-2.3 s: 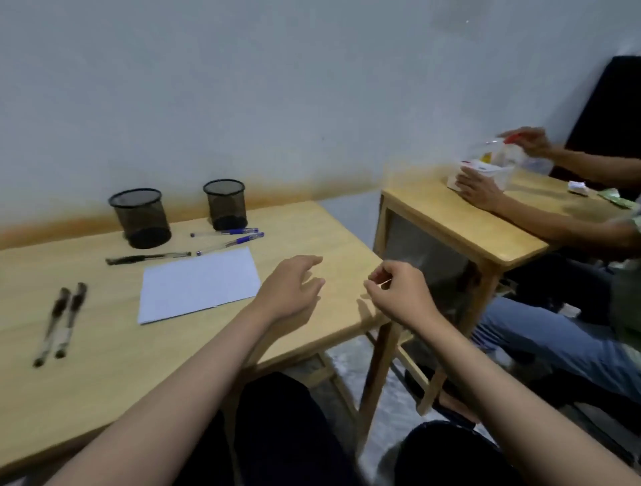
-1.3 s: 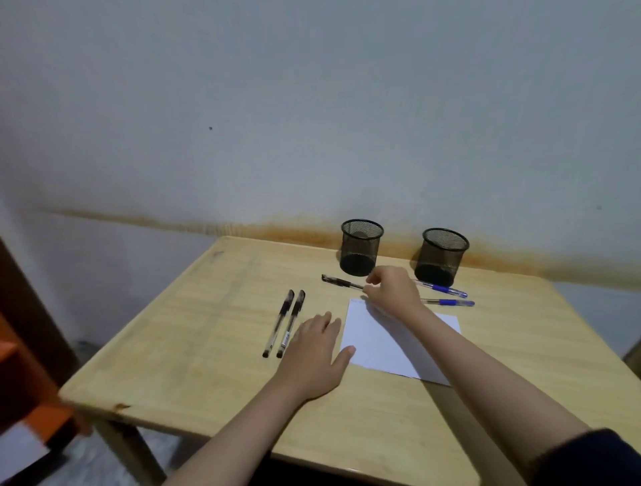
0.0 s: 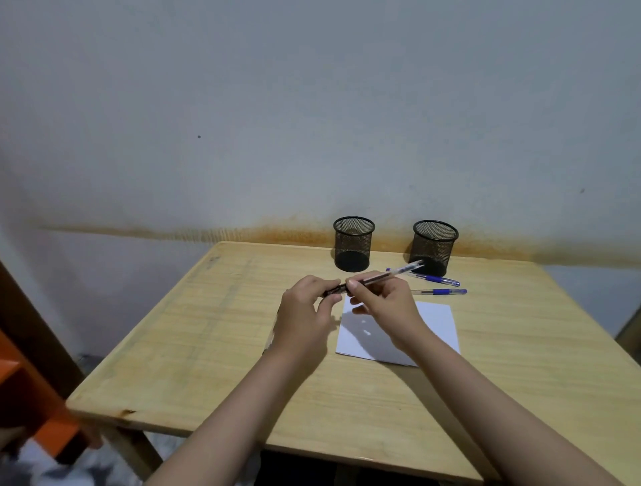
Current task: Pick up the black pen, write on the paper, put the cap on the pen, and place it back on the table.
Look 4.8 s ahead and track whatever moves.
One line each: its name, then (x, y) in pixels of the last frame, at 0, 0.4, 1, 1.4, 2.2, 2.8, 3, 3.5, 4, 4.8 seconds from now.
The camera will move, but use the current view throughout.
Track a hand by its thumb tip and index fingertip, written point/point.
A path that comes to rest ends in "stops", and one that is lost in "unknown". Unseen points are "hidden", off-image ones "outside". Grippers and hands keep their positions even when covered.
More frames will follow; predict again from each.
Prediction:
black gel pen: (375, 280) (360, 280) (418, 252) (410, 275) (405, 284) (396, 283) (395, 283) (396, 283) (398, 282) (391, 281)
black pen cap: (332, 292) (314, 287) (240, 298) (253, 314) stops
left hand: (335, 294)/(342, 282) (311, 291)/(317, 278) (236, 304)/(241, 291) (244, 316)/(251, 309) (360, 326)/(352, 299) (361, 326)/(354, 300) (360, 326)/(354, 300) (360, 326)/(354, 300) (360, 326)/(353, 300) (344, 307)/(338, 288)
right hand: (349, 284)/(346, 284) (329, 280)/(328, 282) (385, 253)/(382, 254) (380, 275)/(379, 276) (375, 284)/(380, 288) (373, 289)/(379, 292) (374, 289)/(379, 291) (374, 289)/(380, 292) (377, 289)/(384, 290) (366, 273)/(369, 282)

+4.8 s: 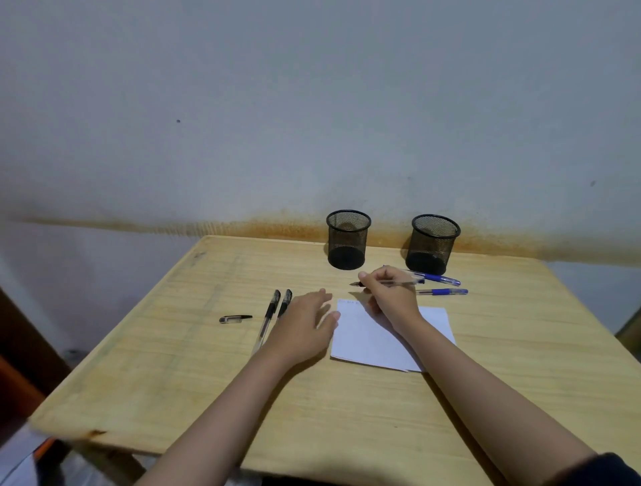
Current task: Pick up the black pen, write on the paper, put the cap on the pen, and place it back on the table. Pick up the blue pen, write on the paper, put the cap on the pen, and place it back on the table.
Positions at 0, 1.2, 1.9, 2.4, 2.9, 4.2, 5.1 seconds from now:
black gel pen: (388, 283) (331, 295) (340, 293) (319, 306) (296, 324) (289, 334) (289, 334)
black pen cap: (235, 319) (284, 298) (288, 292) (290, 290) (302, 296) (296, 299) (296, 299)
blue gel pen: (433, 292) (433, 292) (433, 292) (433, 292) (433, 292) (423, 293) (349, 262)
blue pen cap: (459, 292) (459, 292) (459, 292) (459, 292) (459, 292) hidden (326, 290)
left hand: (337, 311)/(331, 290) (286, 301)/(294, 291) (285, 295)/(295, 287) (283, 291)/(293, 283) (250, 317)/(249, 297) (248, 321)/(249, 300) (323, 291)/(313, 270)
right hand: (361, 273)/(364, 282) (316, 292)/(308, 292) (327, 287)/(320, 289) (313, 312)/(302, 294) (291, 315)/(300, 303) (432, 292)/(427, 288) (337, 267)/(340, 272)

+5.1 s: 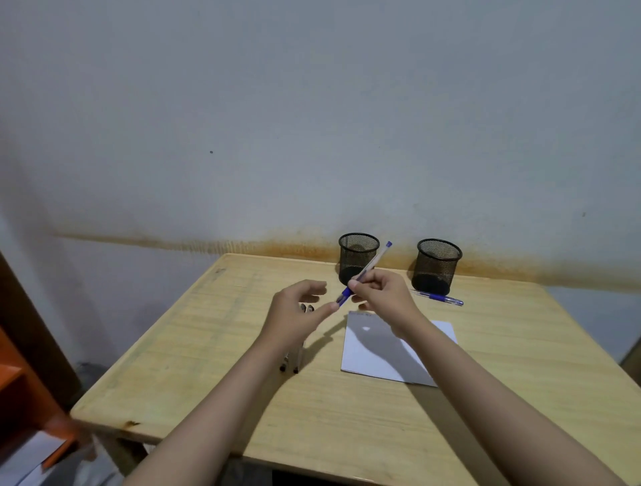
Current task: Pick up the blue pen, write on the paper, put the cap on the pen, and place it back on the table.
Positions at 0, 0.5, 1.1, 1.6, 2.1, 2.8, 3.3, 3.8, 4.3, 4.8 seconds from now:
blue gel pen: (362, 275) (356, 278) (406, 259) (428, 274) (436, 287) (423, 296) (412, 299) (413, 298) (415, 298) (419, 300)
blue pen cap: (340, 302) (339, 302) (334, 323) (289, 307) (278, 314) (263, 324) stops
left hand: (337, 303)/(328, 284) (342, 304)/(338, 298) (329, 325)/(329, 319) (284, 305)/(287, 304) (266, 314)/(261, 304) (374, 342)/(359, 315) (373, 343)/(369, 315) stops
right hand: (350, 282)/(353, 287) (345, 286)/(345, 293) (393, 262)/(392, 265) (412, 277)/(409, 284) (418, 289)/(416, 293) (389, 298)/(400, 305) (386, 304)/(392, 309) (385, 305)/(392, 309) (387, 305)/(394, 308) (392, 305)/(401, 309)

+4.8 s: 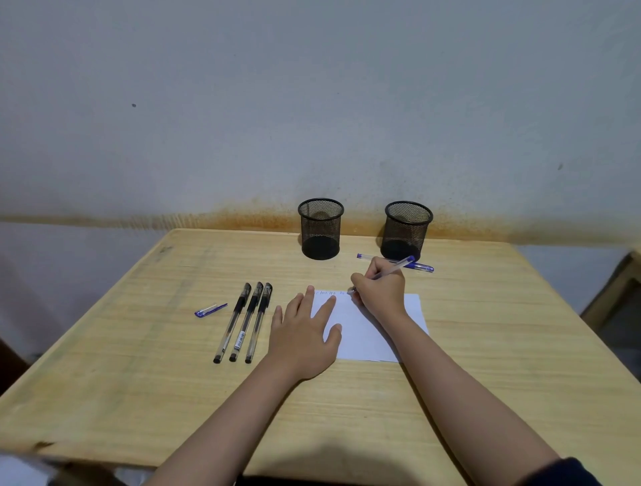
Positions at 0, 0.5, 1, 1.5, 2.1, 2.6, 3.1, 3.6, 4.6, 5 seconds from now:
blue gel pen: (383, 274) (382, 276) (385, 278) (352, 281) (275, 308) (320, 308) (330, 324) (437, 375) (482, 398) (482, 398)
blue pen cap: (210, 310) (210, 310) (210, 310) (213, 309) (264, 288) (291, 284) (303, 287) (402, 286) (437, 302) (437, 302)
left hand: (336, 322)/(332, 292) (336, 322)/(332, 291) (337, 320)/(329, 292) (213, 307)/(213, 295) (267, 291)/(269, 278) (292, 289)/(296, 276) (301, 293)/(308, 282) (319, 319)/(310, 287) (324, 331)/(312, 300) (324, 331)/(311, 300)
right hand: (358, 278)/(367, 282) (356, 280)/(365, 283) (358, 271)/(365, 278) (334, 261)/(347, 273) (303, 268)/(301, 275) (321, 271)/(320, 277) (321, 293)/(318, 286) (406, 302)/(408, 300) (415, 262)/(410, 263) (412, 272)/(413, 271)

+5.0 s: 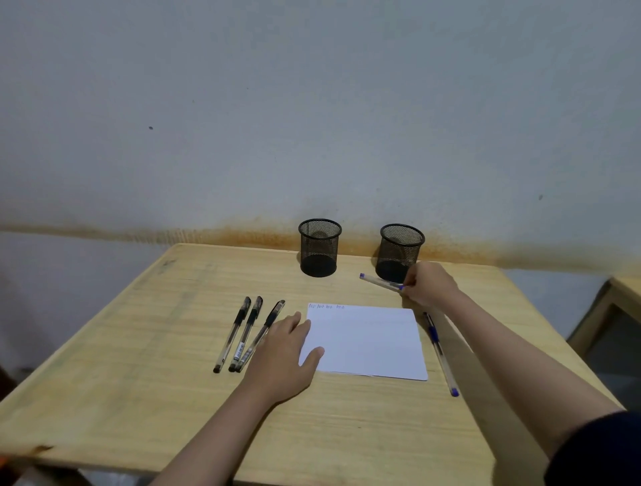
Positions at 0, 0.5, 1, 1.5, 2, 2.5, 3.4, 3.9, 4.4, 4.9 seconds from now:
blue gel pen: (392, 286) (382, 276) (360, 279) (323, 278) (377, 261) (387, 268) (382, 289) stops
blue pen cap: hidden (353, 305) (338, 304) (304, 300) (225, 308) (218, 319) (207, 339) stops
left hand: (320, 344)/(308, 314) (354, 321)/(341, 290) (342, 301)/(341, 300) (308, 298)/(305, 303) (221, 310)/(221, 310) (216, 320)/(203, 301) (347, 342)/(343, 308) stops
right hand: (405, 290)/(406, 290) (362, 285)/(370, 290) (346, 279)/(350, 285) (311, 284)/(312, 285) (360, 265)/(359, 271) (364, 273)/(367, 280) (359, 294)/(366, 298) (357, 296)/(365, 299) (359, 296)/(368, 299) (362, 295)/(369, 300)

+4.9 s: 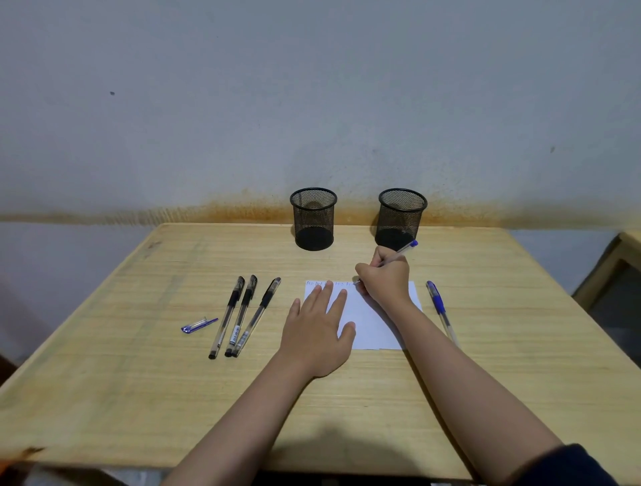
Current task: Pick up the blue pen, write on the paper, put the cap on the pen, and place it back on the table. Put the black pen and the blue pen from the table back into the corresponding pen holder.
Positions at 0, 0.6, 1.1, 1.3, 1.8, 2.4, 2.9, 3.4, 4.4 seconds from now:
blue gel pen: (388, 261) (368, 254) (325, 280) (330, 281) (362, 280) (388, 293) (439, 319) (448, 323) (445, 323)
blue pen cap: (199, 325) (218, 313) (234, 303) (263, 297) (289, 291) (334, 294) (413, 279) (436, 293) (431, 287)
left hand: (349, 318)/(343, 284) (226, 301)/(229, 288) (227, 314)/(235, 304) (253, 305)/(263, 295) (281, 299)/(290, 290) (324, 292)/(339, 290) (363, 317)/(361, 290) (357, 330)/(351, 306) (276, 295)/(233, 294)
right hand: (362, 268)/(370, 272) (332, 257)/(343, 264) (291, 281)/(297, 288) (293, 284)/(301, 289) (323, 278)/(333, 285) (349, 299)/(355, 297) (427, 298)/(425, 298) (456, 310)/(451, 311) (427, 291)/(449, 300)

